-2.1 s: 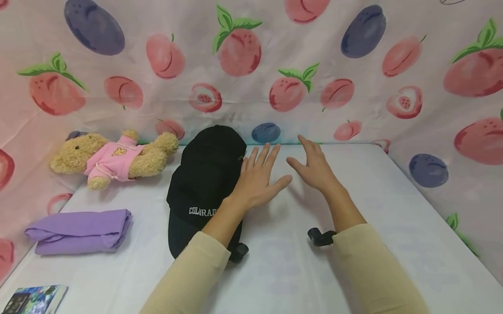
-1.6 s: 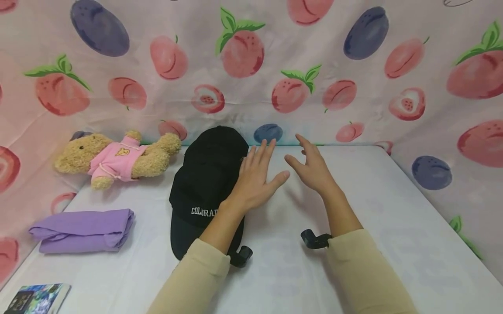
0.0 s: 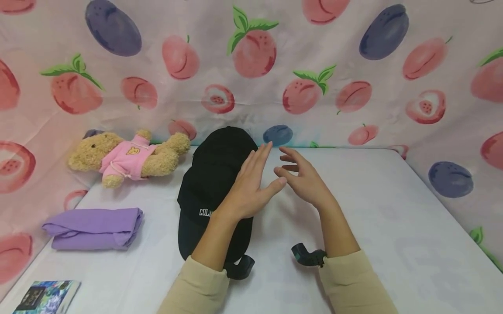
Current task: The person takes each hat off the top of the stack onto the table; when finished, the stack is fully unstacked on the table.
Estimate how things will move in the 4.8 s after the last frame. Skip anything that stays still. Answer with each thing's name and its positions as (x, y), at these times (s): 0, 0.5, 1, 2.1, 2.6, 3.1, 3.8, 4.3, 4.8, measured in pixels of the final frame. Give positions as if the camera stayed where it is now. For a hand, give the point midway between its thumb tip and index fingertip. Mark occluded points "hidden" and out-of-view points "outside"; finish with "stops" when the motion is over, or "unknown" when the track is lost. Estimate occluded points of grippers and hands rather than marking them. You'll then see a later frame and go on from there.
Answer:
left hand: (279, 160) (272, 157) (259, 158) (212, 167) (198, 183) (189, 193) stops
right hand: (277, 158) (267, 160) (262, 168) (250, 192) (250, 203) (251, 209) (250, 211) (252, 200) (252, 197)

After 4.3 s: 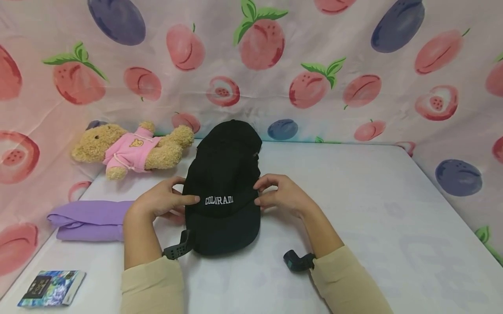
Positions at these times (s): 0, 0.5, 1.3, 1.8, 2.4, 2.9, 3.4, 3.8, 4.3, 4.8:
black cap with COLORADO lettering: (222, 197) (223, 196) (231, 184) (237, 179) (246, 176) (251, 172) (264, 169) (270, 165) (276, 165) (285, 166)
left hand: (196, 190) (195, 190) (202, 171) (208, 168) (213, 165) (219, 162) (232, 159) (238, 155) (245, 156) (254, 157)
right hand: (257, 196) (257, 193) (268, 180) (275, 176) (281, 172) (287, 168) (298, 165) (304, 162) (311, 161) (318, 162)

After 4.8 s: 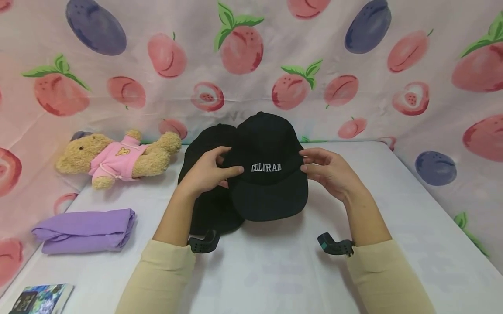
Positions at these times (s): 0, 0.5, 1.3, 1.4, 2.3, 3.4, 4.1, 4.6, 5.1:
black cap with COLORADO lettering: (266, 166) (277, 162) (295, 159) (297, 160) (314, 163) (333, 162) (340, 168) (343, 169) (347, 168)
left hand: (239, 159) (251, 156) (270, 153) (272, 153) (288, 159) (306, 157) (314, 163) stops
right hand: (301, 160) (312, 158) (329, 157) (331, 157) (345, 157) (362, 158) (368, 163) (371, 165) unknown

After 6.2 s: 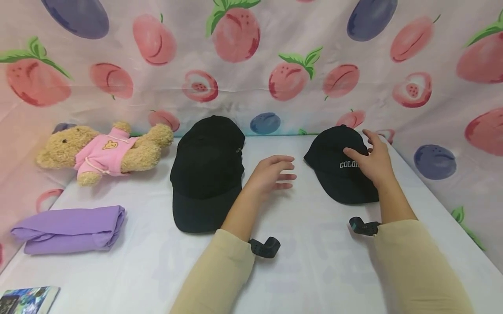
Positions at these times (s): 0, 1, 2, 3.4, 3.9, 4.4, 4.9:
black cap with COLORADO lettering: (343, 163) (342, 163) (344, 162) (357, 159) (361, 158) (365, 157) (366, 157)
left hand: (295, 162) (227, 134) (173, 154) (175, 164) stops
right hand: (357, 138) (351, 144) (355, 143) (372, 140) (377, 140) (381, 139) (384, 140)

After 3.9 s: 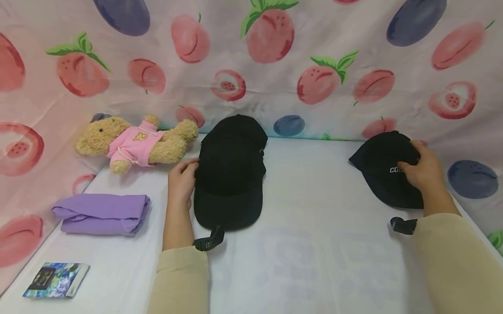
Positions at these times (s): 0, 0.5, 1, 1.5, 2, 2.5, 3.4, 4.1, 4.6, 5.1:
black cap with COLORADO lettering: (391, 168) (395, 168) (396, 167) (397, 167) (404, 167) stops
right hand: (409, 150) (414, 149) (417, 150) (417, 145) (384, 132) (349, 137) (309, 146) (292, 151) (283, 157) (276, 163)

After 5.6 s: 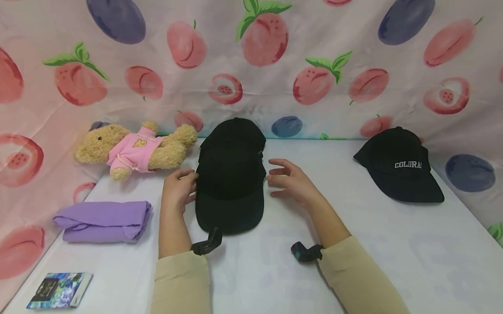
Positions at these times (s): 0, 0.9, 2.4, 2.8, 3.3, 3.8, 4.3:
plain black cap: (229, 186) (230, 185) (236, 176) (239, 172) (245, 168) (250, 166) (255, 163)
left hand: (197, 172) (202, 178) (207, 168) (208, 164) (213, 162) (217, 160) (222, 158)
right hand: (270, 169) (261, 179) (269, 168) (273, 165) (279, 161) (284, 157) (290, 154)

